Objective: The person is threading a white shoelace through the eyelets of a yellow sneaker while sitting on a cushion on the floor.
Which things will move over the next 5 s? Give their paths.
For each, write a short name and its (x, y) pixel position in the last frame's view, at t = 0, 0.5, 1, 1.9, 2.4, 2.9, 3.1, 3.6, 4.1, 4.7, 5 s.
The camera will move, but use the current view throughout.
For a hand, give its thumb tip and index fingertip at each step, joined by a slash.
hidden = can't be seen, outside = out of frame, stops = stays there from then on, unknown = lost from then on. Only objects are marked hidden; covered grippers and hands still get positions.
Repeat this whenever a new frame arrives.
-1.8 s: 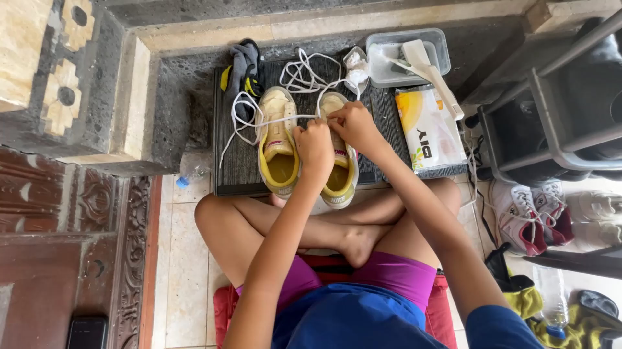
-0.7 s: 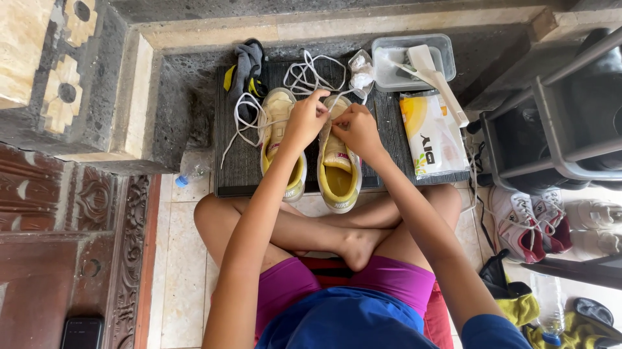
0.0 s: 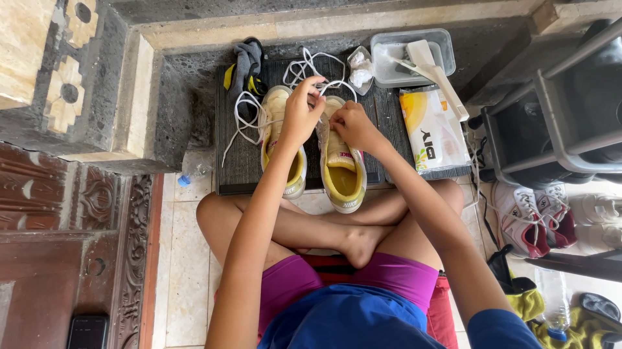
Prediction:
left hand: (320, 99)/(323, 80) (318, 97)/(320, 80) (320, 104)/(321, 88) (322, 111)/(324, 96) (323, 111)/(324, 97) (324, 113)/(324, 98) (324, 114)/(324, 100) (323, 113)/(326, 100) (323, 116)/(328, 102) (338, 127)/(326, 102) (336, 127)/(326, 99)
right hand: (331, 125)/(332, 123) (333, 124)/(334, 120) (350, 110)/(357, 106) (356, 107)/(358, 107) (361, 104)/(360, 109) (356, 110)/(356, 112) (361, 105)/(359, 110) (344, 115)/(349, 108) (333, 125)/(333, 122) (332, 128)/(336, 125) (334, 126)/(338, 125)

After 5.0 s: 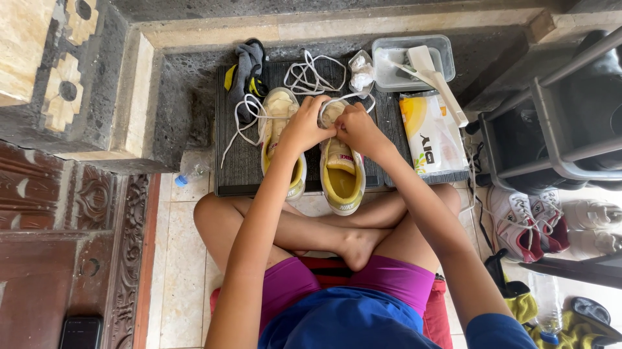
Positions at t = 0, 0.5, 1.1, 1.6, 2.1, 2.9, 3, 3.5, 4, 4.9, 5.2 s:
white shoelace: (325, 106) (331, 103) (327, 105) (330, 115) (329, 119) (331, 116) (335, 115) (332, 117) (332, 118) (327, 124) (327, 126)
left hand: (338, 130)/(328, 102) (339, 141)/(328, 117) (327, 129)/(319, 107) (330, 129)/(327, 122) (326, 127)/(322, 117) (326, 129)/(330, 119) (328, 133)/(332, 121) (329, 120)/(332, 119) (330, 120)/(332, 119) (326, 127)/(322, 108) (322, 129)/(320, 108)
right hand: (334, 129)/(339, 128) (340, 124)/(342, 125) (340, 134)/(342, 135) (350, 135)/(346, 135) (351, 144)/(341, 145) (361, 135)/(352, 136) (368, 120)/(360, 120) (353, 120)/(345, 113) (330, 121)/(337, 115) (327, 123)/(326, 120) (330, 129)/(326, 124)

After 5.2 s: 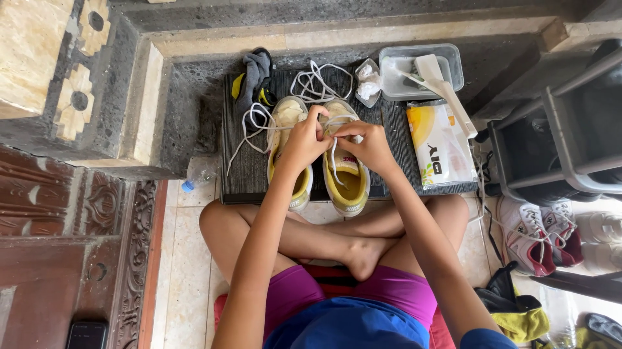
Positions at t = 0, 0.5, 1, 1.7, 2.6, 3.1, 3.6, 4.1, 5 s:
white shoelace: (333, 137) (333, 122) (334, 122) (332, 122) (327, 121) (316, 106) (315, 104) (314, 102) (319, 72)
left hand: (328, 140)/(327, 118) (323, 137)/(320, 115) (323, 136)/(316, 121) (326, 137)/(319, 131) (327, 128)/(324, 118) (332, 129)/(323, 108) (332, 130)/(325, 105) (334, 126)/(337, 110) (341, 133)/(344, 120)
right hand: (336, 140)/(333, 135) (336, 146)/(332, 142) (333, 146)/(332, 142) (331, 152)/(328, 151) (337, 160)/(334, 157) (338, 128)/(337, 131) (341, 138)/(337, 137) (342, 111)/(337, 98) (334, 80)/(329, 83)

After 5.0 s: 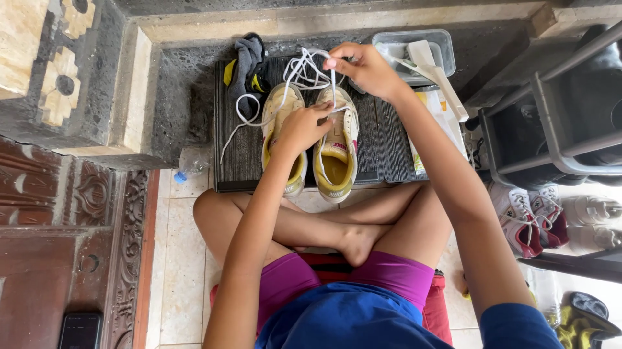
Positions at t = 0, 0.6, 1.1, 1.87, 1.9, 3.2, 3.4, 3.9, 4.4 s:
white shoelace: (311, 56) (353, 50) (383, 44) (401, 89) (400, 93) (371, 113) (393, 91) (392, 82) (375, 70)
left hand: (334, 120)/(336, 107) (329, 121)/(336, 109) (330, 125)/(338, 111) (331, 124)/(324, 110) (331, 122)/(325, 110) (324, 123)/(329, 102) (324, 122)/(330, 102) (388, 133)/(372, 91) (326, 83)/(330, 95)
right hand: (326, 64)/(321, 67) outside/(373, 1) (427, 3)/outside (421, 55)/(404, 66) (428, 75)/(407, 89) (375, 112)/(373, 119) (406, 80)/(406, 95) (391, 51)/(375, 37) (447, 4)/(438, 18)

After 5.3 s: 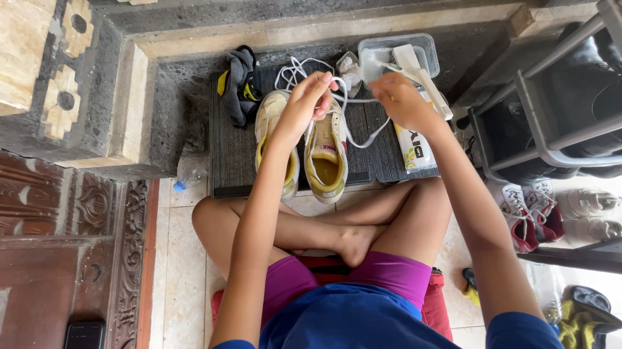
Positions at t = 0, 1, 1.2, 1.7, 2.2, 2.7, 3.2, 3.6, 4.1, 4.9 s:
white shoelace: (348, 105) (351, 119) (350, 123) (361, 105) (365, 104) (360, 104) stops
left hand: (328, 77)/(339, 89) (375, 90)/(384, 80) (381, 93)/(389, 83) (335, 113)/(332, 117) (327, 125)/(326, 115) stops
right hand: (377, 91)/(369, 88) (353, 136)/(339, 126) (350, 128)/(342, 123) (373, 94)/(373, 93) (357, 110)/(365, 109) (348, 112)/(355, 109) (344, 115)/(350, 111) (341, 114)/(347, 109) (338, 115)/(346, 111) (343, 115)/(349, 111)

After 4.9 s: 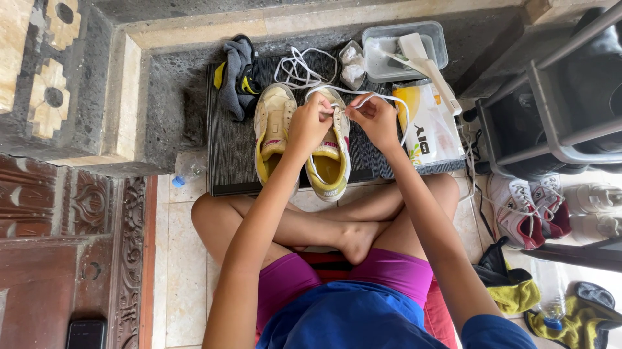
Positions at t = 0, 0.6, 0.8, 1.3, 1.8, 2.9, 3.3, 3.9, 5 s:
left hand: (331, 120)/(328, 108) (332, 120)/(331, 109) (332, 121)/(331, 109) (331, 120)/(331, 107) (310, 94)/(308, 85) (296, 91)/(295, 81) (300, 90)/(300, 82) (332, 113)/(334, 110) (329, 113)/(330, 119)
right hand: (348, 110)/(353, 105) (345, 111)/(350, 106) (346, 111)/(350, 106) (348, 109)/(351, 106) (356, 106)/(359, 101) (350, 111)/(354, 105) (346, 111)/(350, 106) (343, 113)/(350, 109) (334, 121)/(345, 106)

